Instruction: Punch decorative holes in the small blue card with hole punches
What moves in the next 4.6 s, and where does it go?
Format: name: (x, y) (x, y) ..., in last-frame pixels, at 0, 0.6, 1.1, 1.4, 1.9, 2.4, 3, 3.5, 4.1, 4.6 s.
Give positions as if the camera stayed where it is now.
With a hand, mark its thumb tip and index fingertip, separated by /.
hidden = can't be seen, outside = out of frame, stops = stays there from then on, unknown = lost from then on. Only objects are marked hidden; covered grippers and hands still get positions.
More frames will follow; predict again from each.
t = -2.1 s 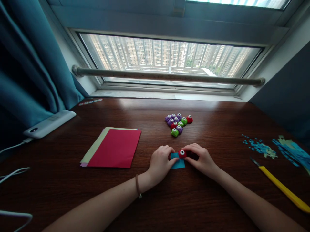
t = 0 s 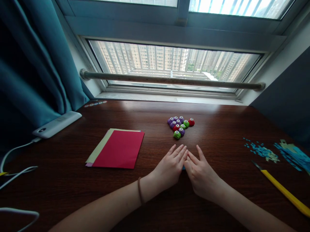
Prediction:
small blue card: (184, 168) (184, 165) (188, 156) (180, 151) (176, 151) (174, 148) (172, 146) stops
red hole punch: hidden hidden (191, 145) (192, 149) (206, 133) (211, 124) stops
left hand: (183, 166)/(190, 152) (181, 164)/(187, 148) (182, 164)/(183, 149) (184, 158)/(180, 143) (180, 150)/(178, 154) (177, 147)/(176, 150) (173, 145)/(174, 147) stops
right hand: (192, 174)/(184, 165) (190, 164)/(182, 156) (195, 150)/(192, 143) (195, 154)/(193, 147) (206, 137)/(208, 133) (211, 127)/(213, 125) (186, 129)/(185, 129) (186, 129)/(187, 130) (228, 130)/(229, 129) unknown

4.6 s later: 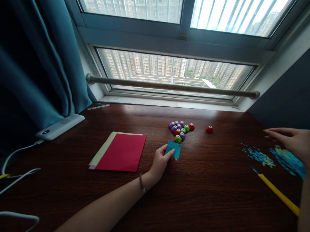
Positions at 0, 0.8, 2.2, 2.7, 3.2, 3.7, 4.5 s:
small blue card: (174, 150) (176, 152) (183, 161) (182, 163) (182, 163) (184, 165) (184, 168)
red hole punch: (191, 127) (194, 129) (194, 159) (193, 160) (192, 162) (190, 165) (189, 167)
left hand: (175, 149)/(176, 151) (178, 152)/(180, 152) (185, 159)/(180, 163) (185, 161)/(178, 164) (185, 161)/(179, 165) (185, 166)/(178, 171) (183, 169)/(177, 169)

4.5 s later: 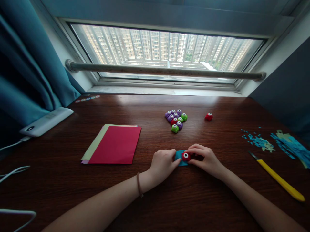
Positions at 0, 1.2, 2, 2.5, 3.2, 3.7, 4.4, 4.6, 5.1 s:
left hand: (180, 159)/(174, 159) (181, 167)/(183, 163) (181, 163)/(189, 154) (181, 163)/(188, 154) (182, 163)/(188, 153) (181, 164)/(189, 153) (182, 163)/(188, 153) (181, 163)/(188, 153) (181, 159)/(179, 145)
right hand: (190, 161)/(185, 154) (192, 166)/(184, 155) (261, 125)/(261, 124) (257, 130)/(257, 129) (264, 130)/(256, 131) (256, 124)/(249, 128) (277, 127)/(263, 132) (272, 130)/(261, 132) (222, 148)/(218, 143)

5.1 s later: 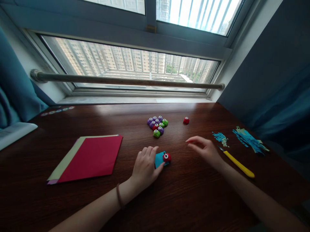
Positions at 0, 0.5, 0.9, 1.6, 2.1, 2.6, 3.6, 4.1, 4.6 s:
small blue card: (160, 159) (160, 159) (159, 156) (156, 152) (156, 152) (156, 153) (162, 159) (162, 161) (156, 158)
red hole punch: (167, 158) (174, 151) (198, 141) (197, 125) stops
left hand: (162, 162)/(159, 149) (162, 164)/(157, 157) (159, 156)/(157, 156) (156, 151)/(155, 153) (156, 151)/(154, 153) (156, 152)/(155, 153) (159, 157)/(160, 150) (159, 157)/(162, 156) (156, 153)/(158, 150)
right hand: (193, 145)/(190, 142) (175, 155)/(173, 150) (196, 143)/(198, 139) (192, 128)/(195, 123) (166, 159)/(167, 160) (205, 134)/(206, 134) (165, 161)/(164, 156) (163, 141)/(162, 136) (163, 140)/(161, 134)

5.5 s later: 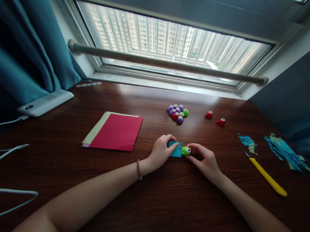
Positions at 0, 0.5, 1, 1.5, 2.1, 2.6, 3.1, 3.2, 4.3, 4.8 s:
green hole punch: (186, 151) (185, 152) (184, 153) (182, 154) (182, 153) (182, 156) (183, 153) (183, 153) (189, 150) (211, 124)
left hand: (178, 144)/(176, 143) (178, 144)/(176, 143) (177, 145)/(175, 146) (178, 146)/(175, 148) (179, 147)/(177, 146) (181, 157)/(185, 151) (181, 157)/(182, 154) (181, 157)/(181, 156) (175, 155)/(182, 142) (173, 154)/(181, 144)
right hand: (188, 156)/(188, 148) (188, 158)/(188, 150) (188, 158)/(186, 151) (186, 158)/(183, 151) (187, 159)/(184, 147) (192, 163)/(183, 153) (188, 163)/(181, 158) (186, 164)/(179, 158) (195, 153)/(193, 141) (212, 126)/(215, 122)

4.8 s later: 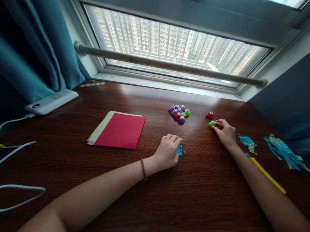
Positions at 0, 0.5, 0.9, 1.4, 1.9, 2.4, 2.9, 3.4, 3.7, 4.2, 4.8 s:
small blue card: (180, 150) (179, 148) (180, 147) (180, 147) (180, 147) (180, 147) (180, 147) (182, 143) (182, 142) (182, 141) (182, 144)
purple hole punch: (181, 120) (181, 120) (181, 120) (181, 120) (181, 120) (185, 126) (191, 145) (192, 145) (193, 144) (194, 145) (189, 149)
tiny blue paper cutout: (185, 151) (184, 151) (199, 150) (218, 148) (238, 145) stops
left hand: (175, 152)/(183, 142) (174, 150)/(182, 142) (174, 149)/(182, 142) (175, 148)/(181, 142) (175, 148)/(182, 142) (176, 148)/(181, 141) (175, 146)/(182, 142) (181, 143)/(181, 137) (181, 142)/(180, 136) (181, 142)/(180, 135) (181, 145)/(182, 139)
right hand: (212, 126)/(216, 122) (186, 151)/(185, 151) (191, 148)/(191, 150) (253, 134)/(252, 134) (193, 125)/(193, 123) (186, 128)/(186, 124) (193, 149)/(191, 144) (193, 150)/(193, 144) (193, 150)/(193, 144) (192, 151)/(194, 144) (192, 152)/(190, 146)

